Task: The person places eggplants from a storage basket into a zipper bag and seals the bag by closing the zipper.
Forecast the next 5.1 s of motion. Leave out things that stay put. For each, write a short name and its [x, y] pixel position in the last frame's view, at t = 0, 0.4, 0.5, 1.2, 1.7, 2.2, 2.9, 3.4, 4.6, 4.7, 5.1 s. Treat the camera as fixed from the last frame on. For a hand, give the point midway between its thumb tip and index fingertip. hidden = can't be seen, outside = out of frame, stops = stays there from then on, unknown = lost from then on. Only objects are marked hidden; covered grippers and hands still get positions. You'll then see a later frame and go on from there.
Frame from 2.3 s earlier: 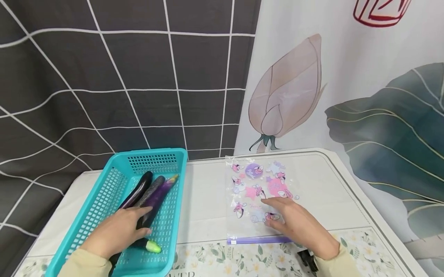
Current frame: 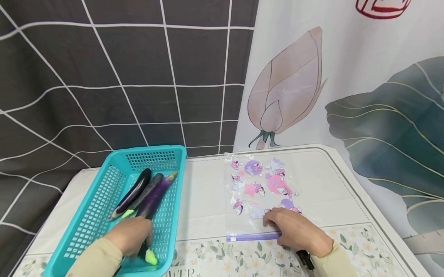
dark eggplant with bright green stem: [142, 246] [140, 251] [140, 250] [137, 242] [133, 232] [128, 226] [126, 214] [131, 211] [159, 206] [161, 207] [174, 206]
left hand: [144, 255] [142, 254] [140, 253] [140, 244] [138, 238] [135, 230] [133, 216] [139, 209] [168, 201] [170, 201] [178, 204]
right hand: [275, 236] [276, 236] [275, 235] [275, 230] [273, 221] stops

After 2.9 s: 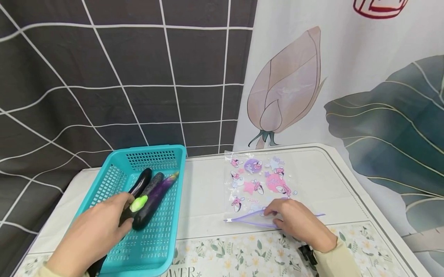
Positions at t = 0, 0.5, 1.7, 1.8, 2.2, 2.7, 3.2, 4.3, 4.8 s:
dark eggplant with bright green stem: [127, 213] [131, 210] [160, 205] [161, 205] [174, 205] [185, 202] [201, 203] [233, 212] [239, 215]
left hand: [134, 215] [140, 208] [168, 199] [170, 200] [178, 202] [185, 203] [201, 208] [232, 220] [239, 223]

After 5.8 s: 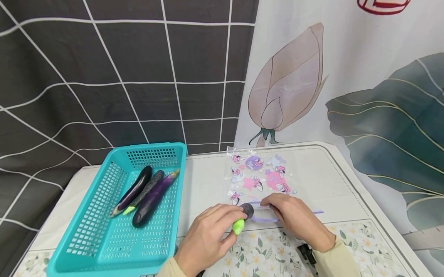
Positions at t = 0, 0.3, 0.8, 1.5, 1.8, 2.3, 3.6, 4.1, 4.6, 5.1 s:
dark eggplant with bright green stem: [245, 214] [247, 215] [248, 215] [250, 215] [250, 215] [250, 214] [252, 213] [253, 214] [255, 214] [257, 213]
left hand: [244, 224] [246, 225] [248, 227] [252, 228] [252, 228] [251, 226] [252, 220] [251, 219] [254, 220] [256, 223]

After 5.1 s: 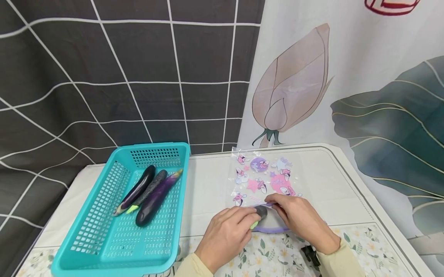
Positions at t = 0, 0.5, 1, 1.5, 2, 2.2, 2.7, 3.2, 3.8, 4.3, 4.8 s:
dark eggplant with bright green stem: [260, 214] [262, 213] [265, 212] [266, 211] [268, 210] [269, 210] [271, 210] [273, 209] [275, 207] stops
left hand: [259, 224] [261, 225] [260, 225] [260, 224] [265, 224] [264, 224] [267, 224] [270, 223] [268, 218] [266, 216] [265, 220]

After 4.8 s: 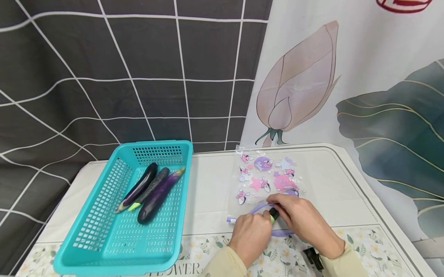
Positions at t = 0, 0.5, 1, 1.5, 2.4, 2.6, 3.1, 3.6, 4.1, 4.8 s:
dark eggplant with bright green stem: [281, 205] [282, 205] [285, 204] [288, 202] stops
left hand: [268, 221] [270, 221] [273, 220] [277, 225] [280, 227] [281, 230] [281, 231] [277, 232] [271, 233] [267, 228]

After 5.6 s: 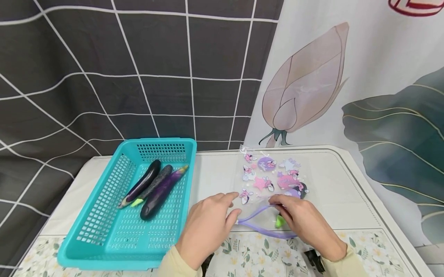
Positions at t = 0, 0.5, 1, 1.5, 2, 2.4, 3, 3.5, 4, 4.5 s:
left hand: [243, 204] [225, 197] [207, 192] [194, 189] [176, 187] [157, 183] [140, 186] [134, 188] [136, 190] [139, 190]

